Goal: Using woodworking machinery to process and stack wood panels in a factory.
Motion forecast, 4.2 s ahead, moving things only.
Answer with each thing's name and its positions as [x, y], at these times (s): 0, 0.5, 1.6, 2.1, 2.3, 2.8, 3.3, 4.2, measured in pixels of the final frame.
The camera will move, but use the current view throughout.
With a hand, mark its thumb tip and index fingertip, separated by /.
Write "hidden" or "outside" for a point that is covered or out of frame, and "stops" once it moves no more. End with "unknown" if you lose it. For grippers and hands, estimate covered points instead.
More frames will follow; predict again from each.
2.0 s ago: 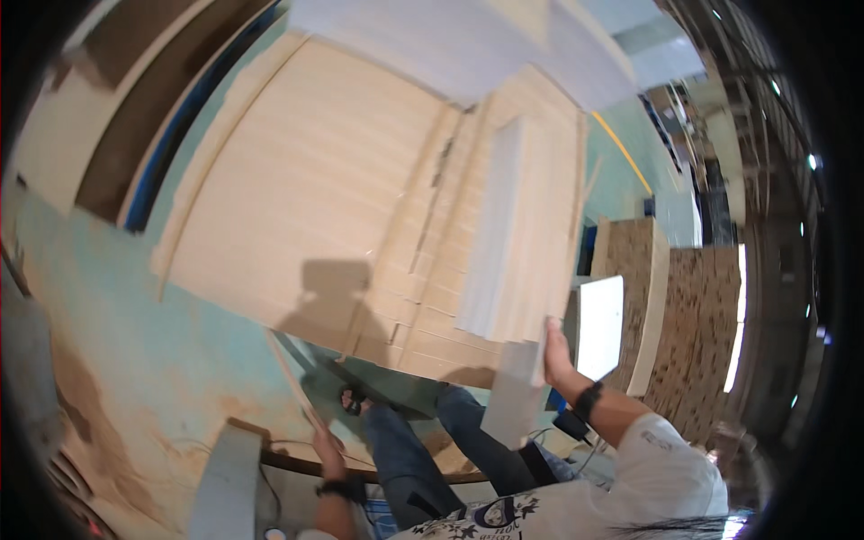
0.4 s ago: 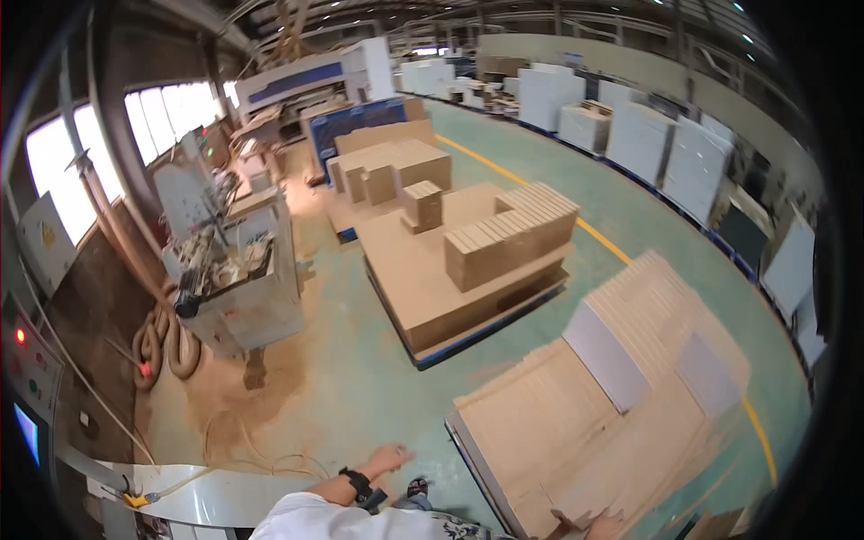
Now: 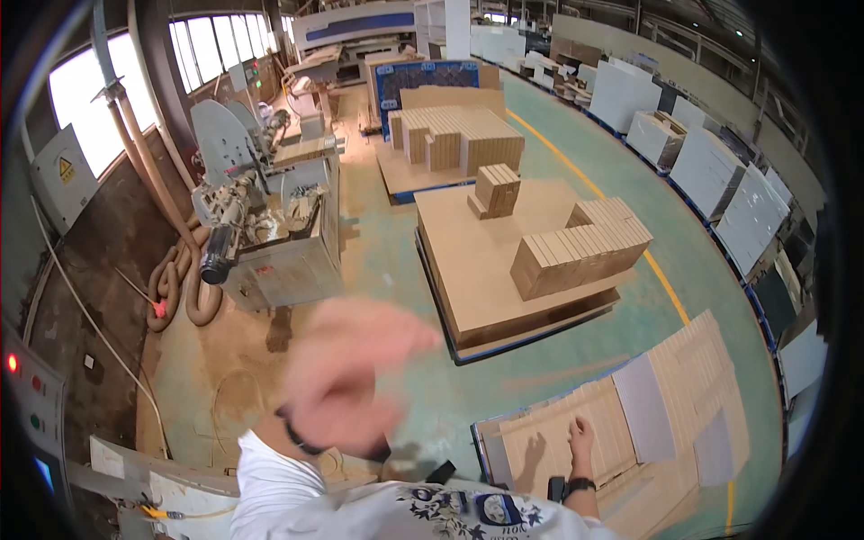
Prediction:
small bundle of grey-edged slats: [329, 143] [329, 143] [329, 143] [323, 149] [323, 146] [340, 126] [266, 156] [273, 167]
left hand: [411, 366]/[428, 330] [197, 254]/[166, 210] [311, 175]/[311, 173] [318, 164]/[319, 158] [320, 164]/[319, 158] [319, 166]/[311, 159] [320, 162]/[307, 157] [344, 155]/[327, 151]
right hand: [572, 426]/[577, 419] [499, 294]/[501, 292] [389, 190]/[390, 189] [330, 165]/[319, 156] [333, 158]/[323, 155] [344, 130]/[339, 129] [273, 157]/[261, 162] [280, 166]/[273, 176]

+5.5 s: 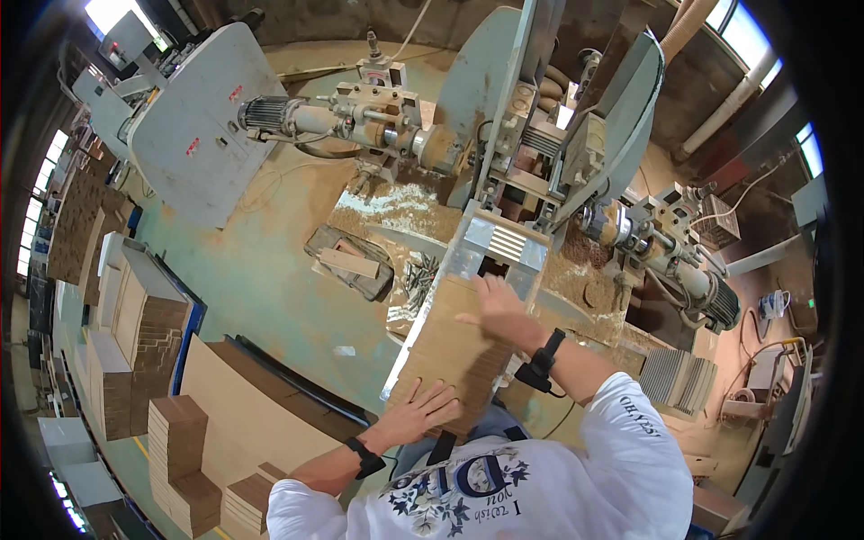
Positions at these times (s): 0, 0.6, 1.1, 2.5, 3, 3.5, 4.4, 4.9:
batch of tan notched wood panels: [455, 354] [454, 360] [457, 349] [455, 339] [472, 324] [453, 317] [444, 343] [480, 363]
left hand: [427, 434]/[457, 404] [416, 427]/[453, 393] [414, 414]/[455, 386] [434, 388]/[434, 392] [445, 373]/[458, 366] [440, 388]/[411, 371] [423, 409]/[425, 390] [435, 405]/[457, 397]
right hand: [461, 315]/[476, 279] [469, 312]/[476, 270] [479, 294]/[481, 263] [470, 296]/[485, 246] [489, 284]/[502, 251] [484, 283]/[489, 232] [488, 296]/[478, 207] [495, 312]/[498, 262]

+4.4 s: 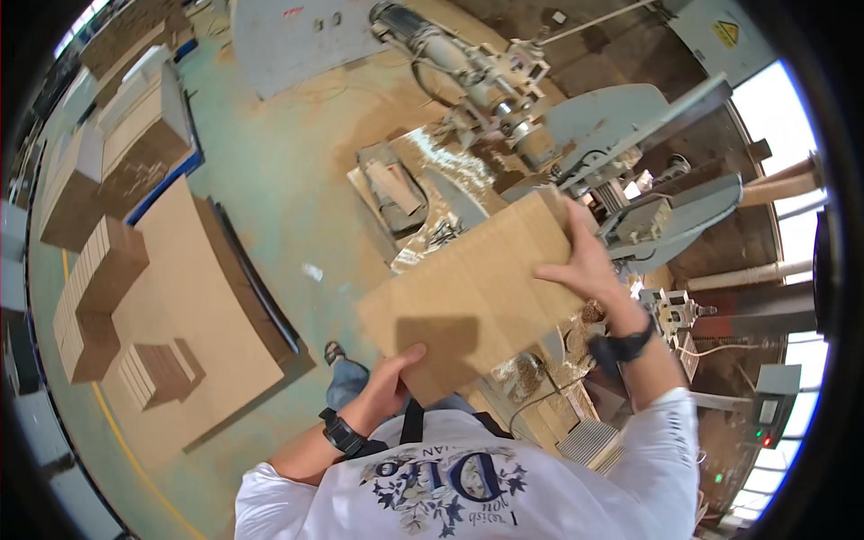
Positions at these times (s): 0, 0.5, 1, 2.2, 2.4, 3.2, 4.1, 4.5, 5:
batch of tan notched wood panels: [473, 297] [465, 328] [457, 335] [102, 376] [104, 372] [140, 361] [144, 369] [133, 367] [167, 347]
left hand: [420, 350]/[421, 336] [427, 353]/[445, 358] [416, 359]/[436, 362] [137, 366]/[139, 356] [143, 364]/[140, 361] [139, 356]/[142, 357] [137, 363]/[144, 361] [130, 373]/[147, 371] [181, 355]/[194, 349]
right hand: [537, 275]/[566, 202] [516, 298]/[529, 262] [503, 300]/[505, 264] unknown

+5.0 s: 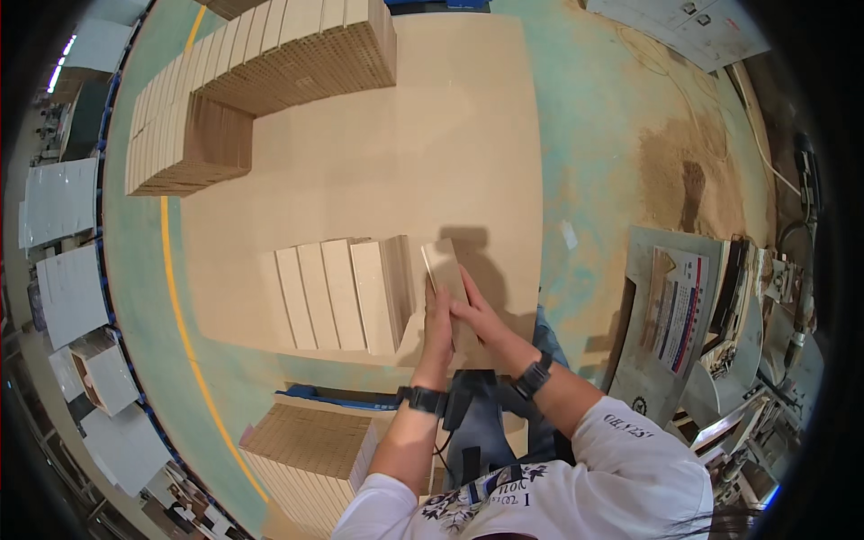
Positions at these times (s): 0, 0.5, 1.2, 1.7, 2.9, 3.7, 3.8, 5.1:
batch of tan notched wood panels: [440, 283] [389, 296] [387, 283] stops
stack of grey-edged wood slats: [625, 520] [625, 520] [625, 520] [625, 520] [626, 517] outside hidden hidden
left hand: [432, 287]/[442, 275] [424, 366]/[427, 362] [499, 364]/[497, 360] [630, 405]/[620, 398] [623, 491]/[615, 493] [695, 539]/[695, 532] [708, 536]/[709, 527] unknown
right hand: [450, 302]/[458, 268] [410, 284]/[432, 265] [577, 403]/[580, 387] [669, 413]/[698, 392] [617, 520]/[629, 525] unknown

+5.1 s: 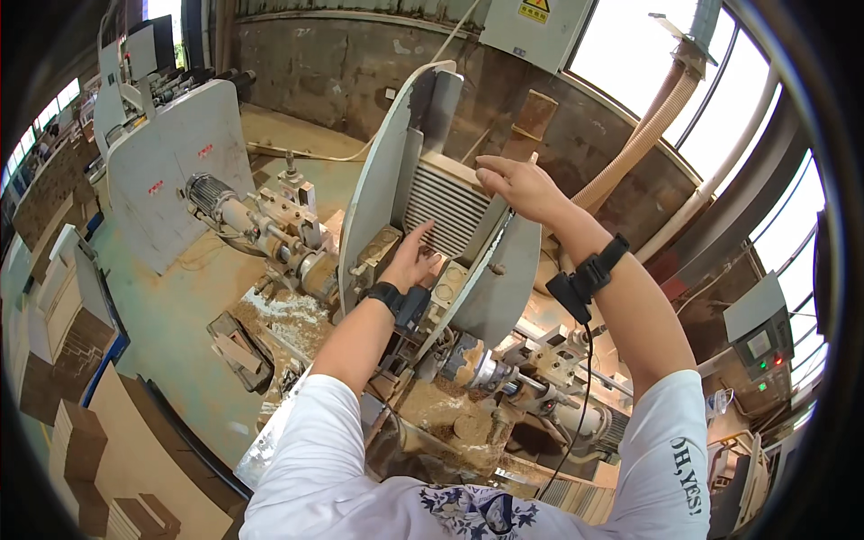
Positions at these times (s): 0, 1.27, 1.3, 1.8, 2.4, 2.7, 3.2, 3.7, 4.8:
stack of grey-edged wood slats: [448, 207] hidden hidden hidden hidden [426, 277] stops
stack of grey-edged wood slats: [545, 503] [545, 503] [545, 503] [539, 499] [563, 488] [582, 401] [533, 109] [496, 102] [438, 212]
left hand: [433, 228]/[434, 226] [513, 445]/[519, 451] [517, 463]/[523, 468] [512, 495]/[514, 499] [538, 497]/[541, 493] [572, 415]/[568, 399] [538, 131]/[523, 128] [495, 112]/[491, 120] [411, 234]/[411, 244]
right hand: [486, 172]/[484, 168] [565, 505]/[575, 497] [557, 510]/[570, 501] [529, 520]/[554, 507] [572, 516]/[582, 499] [612, 446]/[624, 423] [612, 141]/[617, 87] [553, 116]/[544, 79] [606, 318]/[606, 298]

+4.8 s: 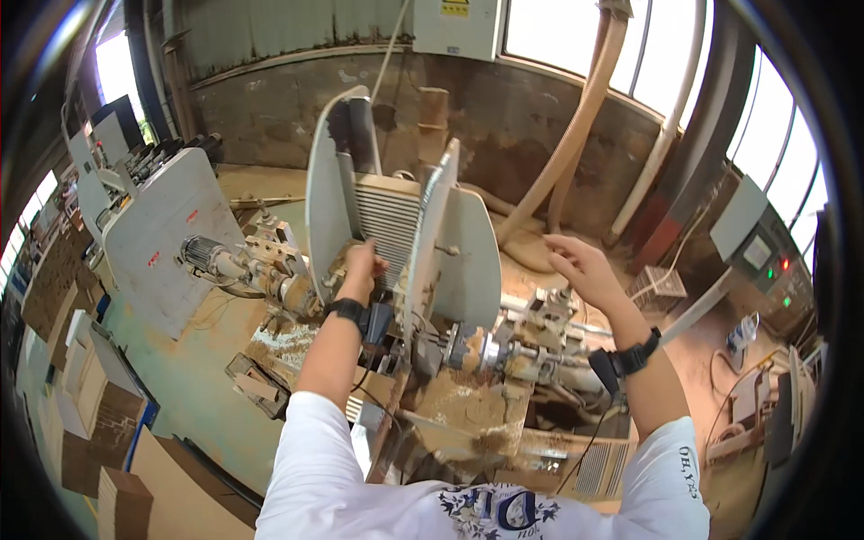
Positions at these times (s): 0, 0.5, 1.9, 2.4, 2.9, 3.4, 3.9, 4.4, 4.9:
stack of grey-edged wood slats: [597, 467] [597, 467] [604, 471] [633, 319] [421, 95] [397, 135] [391, 152] stops
left hand: [376, 241]/[379, 250] [543, 446]/[544, 454] [586, 461]/[586, 472] [621, 318]/[616, 312] [409, 93]/[428, 106] [384, 127]/[406, 138] [362, 208]/[370, 238] [206, 503]/[224, 506] [323, 523]/[337, 525]
right hand: [557, 263]/[554, 247] [550, 507]/[554, 499] [602, 502]/[620, 475] [670, 360]/[676, 323] [476, 103]/[443, 59] [437, 128]/[409, 102] [429, 150]/[428, 116] [429, 193]/[448, 168] [504, 435]/[502, 429]

